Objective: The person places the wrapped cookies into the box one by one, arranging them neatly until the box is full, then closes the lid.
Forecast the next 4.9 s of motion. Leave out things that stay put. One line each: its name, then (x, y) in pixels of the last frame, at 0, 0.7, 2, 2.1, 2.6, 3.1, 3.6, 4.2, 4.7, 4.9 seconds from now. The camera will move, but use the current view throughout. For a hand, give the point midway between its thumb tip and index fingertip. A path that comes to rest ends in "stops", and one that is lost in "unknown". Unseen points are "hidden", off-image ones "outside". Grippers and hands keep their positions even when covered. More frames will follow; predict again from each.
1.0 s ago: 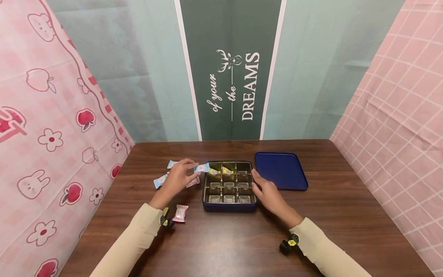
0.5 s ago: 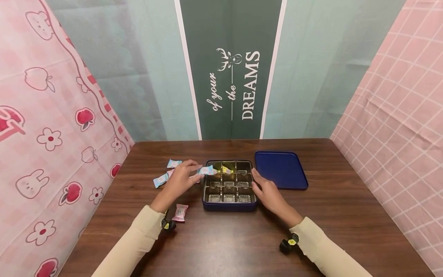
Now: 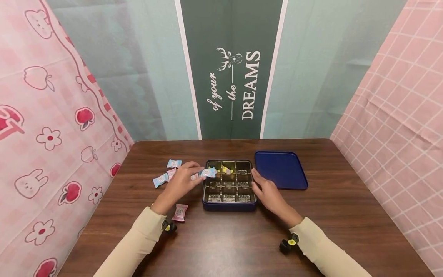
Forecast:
blue wrapped cookie: (208, 172) (211, 176) (214, 181) stops
left hand: (208, 174) (211, 178) (216, 182) (216, 182) (218, 182) (218, 182) (216, 181) (206, 179) (200, 177) (199, 177)

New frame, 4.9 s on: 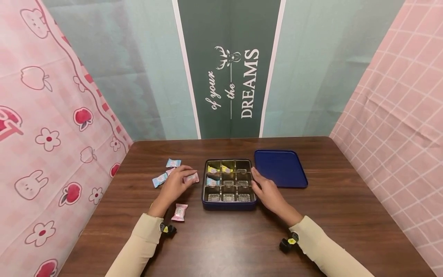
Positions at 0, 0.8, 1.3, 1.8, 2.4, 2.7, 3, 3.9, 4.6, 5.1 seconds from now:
pink wrapped cookie: (192, 178) (191, 178) (192, 179) (193, 178) (193, 176) (195, 176) (197, 176) (208, 184) (212, 189) (211, 190)
left hand: (199, 177) (196, 180) (196, 182) (192, 185) (195, 179) (197, 179) (199, 179) (210, 187) (214, 193) (214, 195)

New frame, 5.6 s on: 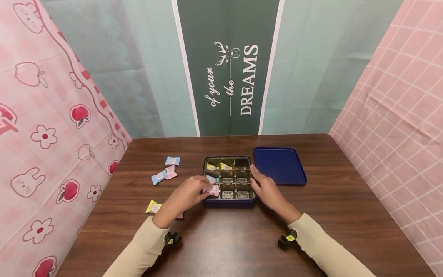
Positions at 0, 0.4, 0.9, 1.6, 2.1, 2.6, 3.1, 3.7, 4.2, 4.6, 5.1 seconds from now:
left hand: (215, 194) (217, 195) (218, 196) (218, 196) (210, 184) (196, 182) (184, 180) (169, 178) (166, 178) stops

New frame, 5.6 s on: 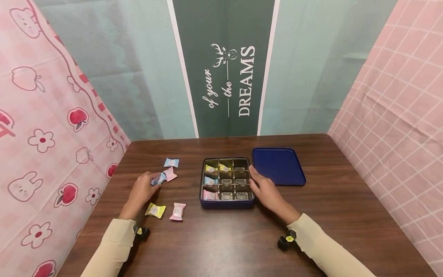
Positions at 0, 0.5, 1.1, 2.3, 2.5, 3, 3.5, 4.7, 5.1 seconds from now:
blue wrapped cookie: (159, 179) (159, 179) (159, 175) (173, 171) (177, 171) (184, 172) (191, 171) (206, 167) (211, 167)
left hand: (162, 181) (161, 182) (161, 177) (176, 174) (180, 175) (187, 176) (194, 175) (209, 170) (213, 170)

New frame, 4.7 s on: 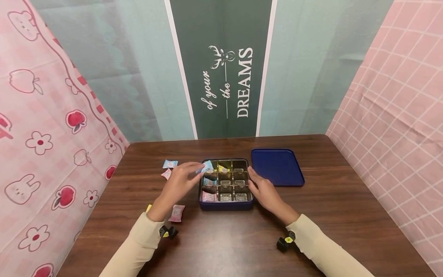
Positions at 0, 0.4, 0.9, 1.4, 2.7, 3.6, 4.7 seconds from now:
blue wrapped cookie: (205, 168) (210, 168) (214, 167) (217, 167) (223, 174) (225, 178) (224, 179)
left hand: (207, 171) (212, 171) (217, 171) (219, 171) (227, 177) (230, 180) (231, 181)

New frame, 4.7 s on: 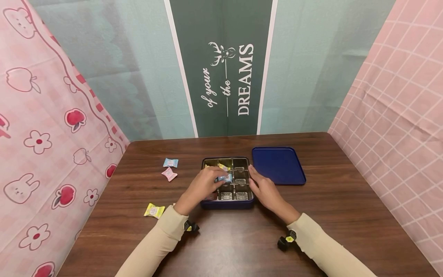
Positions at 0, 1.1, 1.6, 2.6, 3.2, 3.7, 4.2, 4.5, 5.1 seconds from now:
left hand: (232, 180) (231, 178) (222, 172) (204, 160) (196, 159) (186, 160) (176, 164) (174, 168) (173, 173)

